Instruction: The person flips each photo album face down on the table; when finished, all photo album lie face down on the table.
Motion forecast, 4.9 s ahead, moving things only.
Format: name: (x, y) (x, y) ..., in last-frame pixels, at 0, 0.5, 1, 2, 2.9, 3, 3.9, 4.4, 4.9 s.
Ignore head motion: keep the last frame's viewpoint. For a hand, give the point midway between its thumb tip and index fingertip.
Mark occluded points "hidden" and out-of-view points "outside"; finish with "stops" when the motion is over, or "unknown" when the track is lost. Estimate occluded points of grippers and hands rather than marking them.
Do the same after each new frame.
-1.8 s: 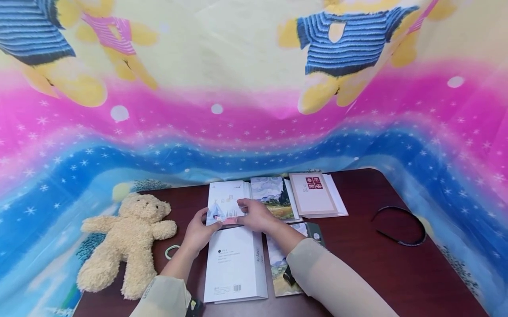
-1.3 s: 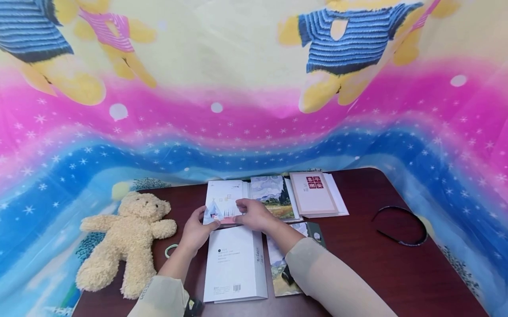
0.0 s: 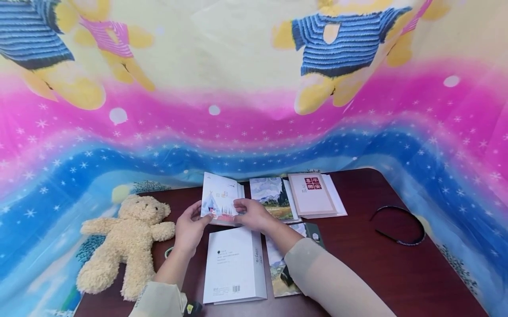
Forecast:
white photo album with pastel illustration: (220, 198) (218, 197) (217, 196) (214, 195) (214, 194) (213, 195) (221, 191) (226, 190) (228, 191)
left hand: (208, 208) (208, 206) (209, 203) (210, 201) (211, 200) (212, 200) (224, 201) (231, 202) (236, 203)
right hand: (235, 211) (232, 211) (228, 212) (221, 213) (223, 209) (225, 205) (226, 178) (230, 178) (234, 180)

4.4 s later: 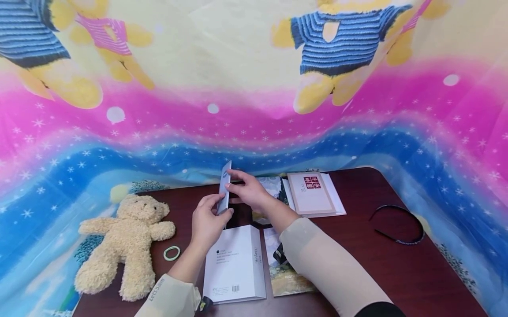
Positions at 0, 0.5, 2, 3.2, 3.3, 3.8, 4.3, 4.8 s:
white photo album with pastel illustration: (225, 189) (227, 190) (219, 200) (214, 201) (214, 201) (213, 203) stops
left hand: (230, 202) (235, 203) (218, 218) (207, 221) (206, 220) (206, 223) stops
right hand: (229, 178) (233, 179) (236, 191) (235, 195) (235, 196) (235, 200) (234, 203) (238, 205)

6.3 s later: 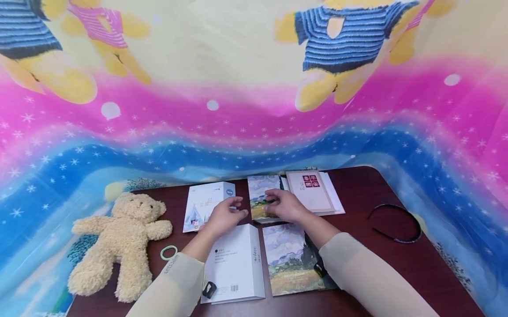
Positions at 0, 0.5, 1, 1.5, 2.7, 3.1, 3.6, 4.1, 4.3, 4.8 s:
green photo album with wheat field painting: (268, 197) (268, 198) (266, 197) (262, 197) (258, 192) (256, 193) (251, 191) (247, 190) stops
left hand: (247, 205) (253, 204) (255, 204) (249, 204) (248, 201) (247, 198) (246, 195) stops
right hand: (267, 201) (277, 199) (278, 200) (273, 201) (270, 200) (267, 200) (260, 201) (255, 201) stops

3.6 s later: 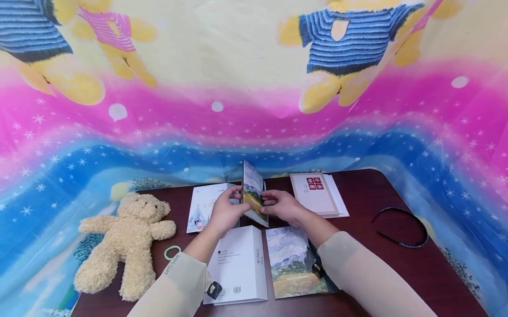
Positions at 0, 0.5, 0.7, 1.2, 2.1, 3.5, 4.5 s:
green photo album with wheat field painting: (254, 193) (250, 191) (251, 191) (248, 191) (251, 189) (265, 188) (265, 194)
left hand: (249, 196) (250, 194) (249, 193) (250, 194) (257, 194) (266, 199) (265, 209)
right hand: (263, 203) (258, 203) (257, 203) (256, 201) (261, 176) (272, 181) (281, 188)

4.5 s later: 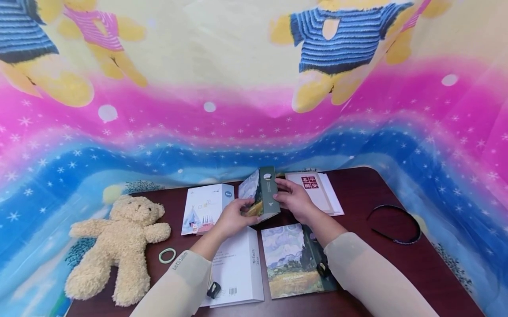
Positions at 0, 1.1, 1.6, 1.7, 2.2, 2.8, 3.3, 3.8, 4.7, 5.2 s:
left hand: (260, 210) (253, 215) (253, 215) (253, 216) (252, 219) (252, 218) (254, 214) (265, 209) (284, 203) (287, 200)
right hand: (276, 188) (280, 193) (281, 196) (281, 196) (280, 197) (279, 200) (279, 203) (285, 200) (307, 201) (320, 200)

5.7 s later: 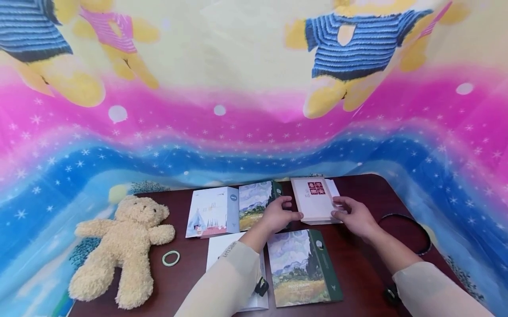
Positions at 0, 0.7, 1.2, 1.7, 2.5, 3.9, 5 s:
beige photo album with red characters: (316, 200) (316, 201) (316, 201) (316, 200) (317, 201) (309, 197) (302, 193)
left hand: (300, 207) (306, 207) (309, 209) (309, 210) (310, 214) (308, 200) (307, 195)
right hand: (336, 205) (338, 207) (337, 208) (337, 208) (335, 210) (321, 209) (310, 201)

